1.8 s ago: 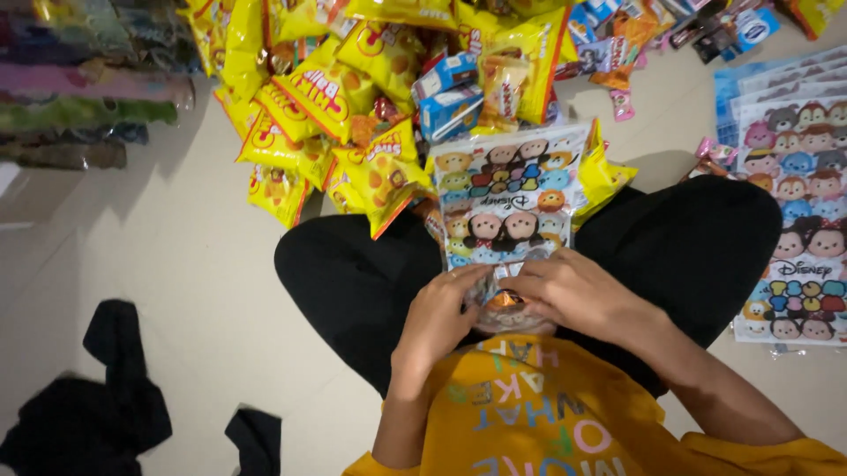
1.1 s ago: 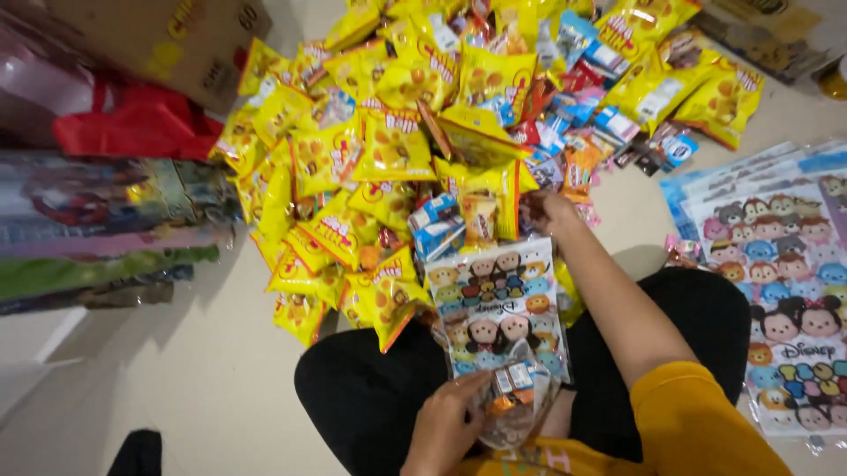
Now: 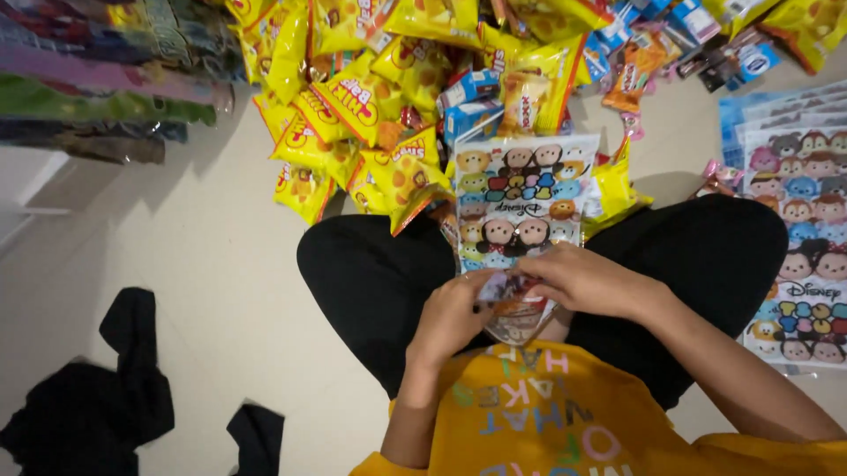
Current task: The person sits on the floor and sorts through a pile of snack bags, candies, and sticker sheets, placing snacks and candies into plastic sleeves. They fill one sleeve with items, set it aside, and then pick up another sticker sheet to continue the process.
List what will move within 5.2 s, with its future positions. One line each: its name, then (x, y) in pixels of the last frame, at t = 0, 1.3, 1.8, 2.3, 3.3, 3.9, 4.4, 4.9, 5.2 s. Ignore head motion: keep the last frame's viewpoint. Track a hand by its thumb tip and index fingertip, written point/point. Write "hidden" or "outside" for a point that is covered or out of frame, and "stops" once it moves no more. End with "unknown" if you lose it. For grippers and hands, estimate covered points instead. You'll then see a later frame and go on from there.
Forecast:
Disney Tsum Tsum plastic sleeve: (521, 218) hidden hidden (517, 221) (513, 214) (515, 219) (514, 221) (477, 241) (475, 244)
orange-red wafer bar: hidden outside outside outside (514, 290) (530, 283) (533, 280) (532, 282) hidden
yellow Chiki Balls snack bag: (613, 192) (613, 192) (613, 192) (613, 192) (613, 192) (606, 191) (614, 182) (579, 204) (542, 261)
right hand: (527, 295)/(510, 269) (605, 55)/(599, 40) outside (749, 18)/(775, 8) (536, 283)/(529, 285) (596, 208)/(637, 143) (590, 201)/(618, 162) (589, 235)/(599, 187) (558, 286)/(562, 246)

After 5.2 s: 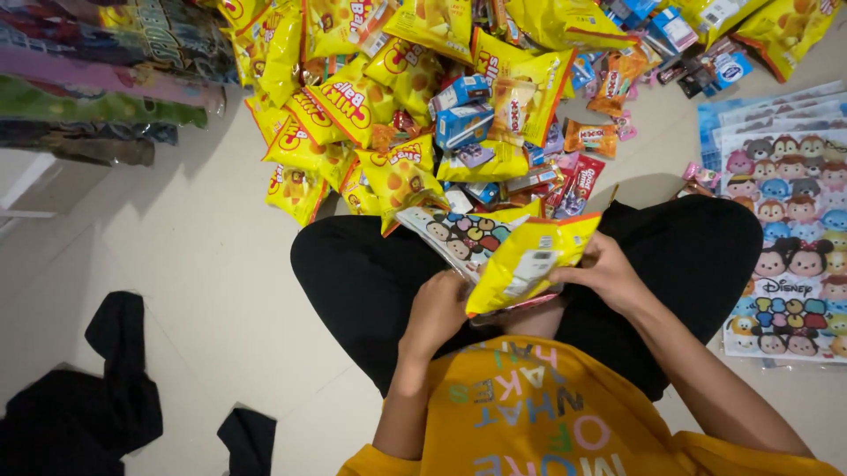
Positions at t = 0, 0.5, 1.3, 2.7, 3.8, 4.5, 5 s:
Disney Tsum Tsum plastic sleeve: (466, 245) (460, 230) (464, 210) (478, 176) (517, 152) (548, 120) outside
yellow Chiki Balls snack bag: (529, 260) (534, 249) (526, 239) (550, 208) (527, 178) hidden hidden
left hand: (475, 301)/(471, 292) (477, 283)/(483, 257) (478, 289)/(480, 218) (462, 230)/(475, 214) (443, 119)/(453, 87) (465, 126)/(471, 111) outside
right hand: (545, 284)/(549, 245) (554, 274)/(562, 232) (555, 254)/(550, 241) (576, 243)/(563, 220) (622, 115)/(580, 81) (705, 51)/outside (504, 154)/(521, 97)

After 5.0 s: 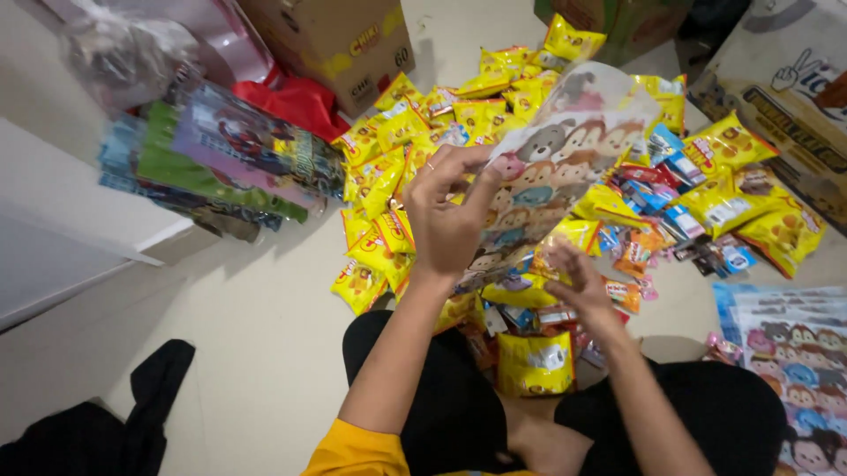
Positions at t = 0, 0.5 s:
Disney Tsum Tsum plastic sleeve: (549, 178) (524, 186)
left hand: (505, 159)/(502, 152) (479, 132)/(468, 127)
right hand: (544, 285)/(561, 246) (509, 287)/(505, 265)

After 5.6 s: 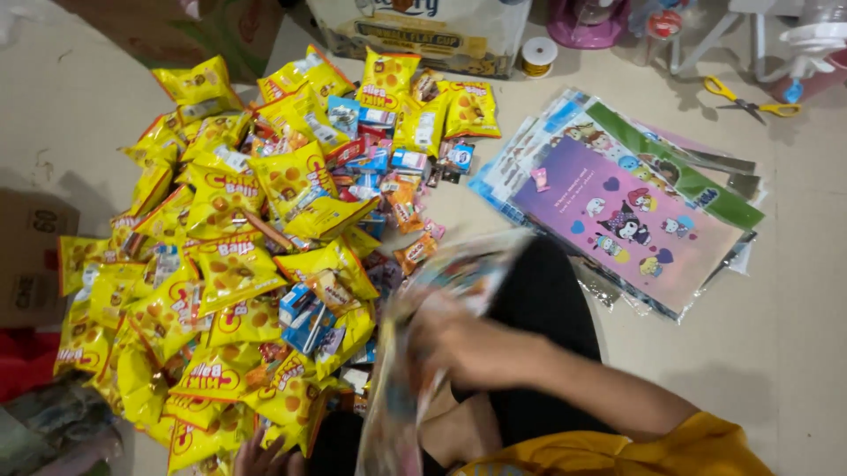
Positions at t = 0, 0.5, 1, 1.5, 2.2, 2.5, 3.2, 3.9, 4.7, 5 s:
Disney Tsum Tsum plastic sleeve: (423, 331) (426, 428) (432, 419) (357, 378) (382, 349) (382, 356) (378, 359) (362, 365) (241, 469) outside
left hand: (302, 452)/(242, 442) outside/(396, 453) outside/(400, 464) outside (404, 439)/(399, 437) (404, 441)/(389, 432) (401, 435)/(401, 439) outside/(331, 464) outside outside
right hand: (444, 377)/(415, 388) (431, 438)/(424, 442) (473, 370)/(454, 382) (483, 403)/(446, 350) (450, 366)/(448, 355) (451, 388)/(457, 371) (455, 397)/(447, 379) (386, 276)/(379, 273) (360, 284)/(345, 278) (303, 353)/(262, 312)

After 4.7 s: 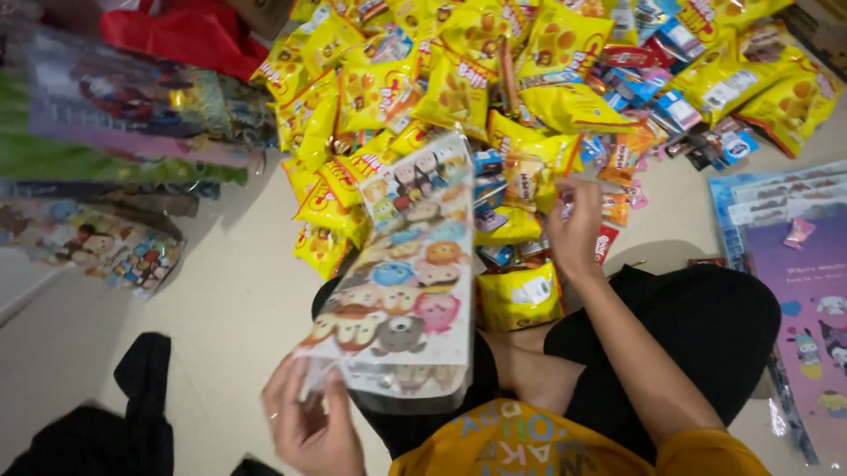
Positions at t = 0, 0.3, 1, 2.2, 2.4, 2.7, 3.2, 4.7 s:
Disney Tsum Tsum plastic sleeve: (404, 271) (384, 282) (433, 266) (434, 270) (431, 249) (437, 224) (423, 199) (443, 210)
blue milk carton: (488, 192) (488, 192) (531, 206) (577, 271) (552, 368) (464, 265) hidden (401, 242)
blue milk carton: (487, 163) (487, 163) (546, 183) hidden hidden hidden hidden hidden
yellow Chiki Balls snack bag: (535, 152) (535, 152) (616, 187) (631, 213) stops
left hand: (335, 371)/(306, 358) (314, 368)/(283, 352) (398, 328)/(384, 303) (415, 370)/(442, 332) (444, 308)/(470, 274) (424, 250)/(449, 213) (382, 198)/(406, 161) (391, 215)/(406, 176)
right hand: (563, 200)/(557, 184) (460, 216)/(460, 157) (516, 230)/(525, 189) (588, 280)/(595, 250) (562, 390)/(575, 321) (465, 272)/(473, 223) (454, 202)/(438, 157) (529, 136)/(522, 123)

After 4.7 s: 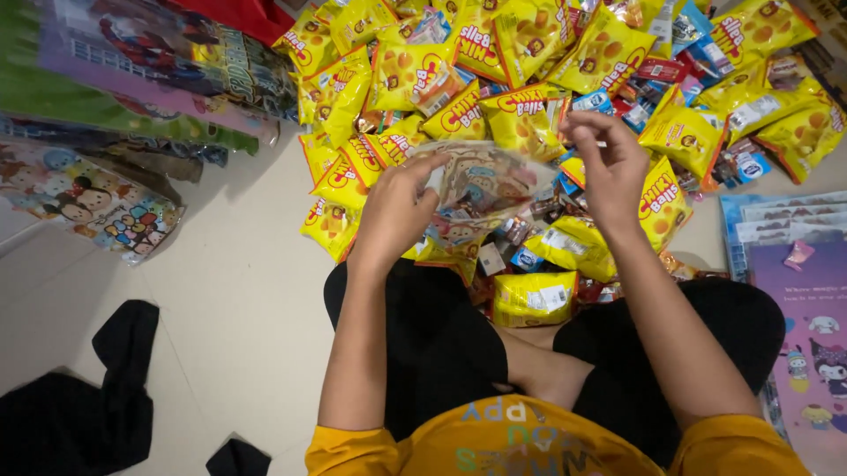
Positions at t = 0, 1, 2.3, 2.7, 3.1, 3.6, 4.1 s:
small dark wrapped candy: hidden hidden hidden (545, 197) (548, 147) hidden hidden
left hand: (430, 191)/(448, 153) (427, 194)/(444, 155) (415, 195)/(432, 156) (414, 196)/(430, 156) (418, 201)/(438, 160) (418, 200)/(437, 159) (415, 194)/(433, 152)
right hand: (576, 126)/(571, 112) (586, 195)/(593, 188) (505, 234)/(520, 208) (521, 207)/(518, 197) (562, 156)/(564, 141) (526, 142)/(523, 135) (519, 213)/(521, 216)

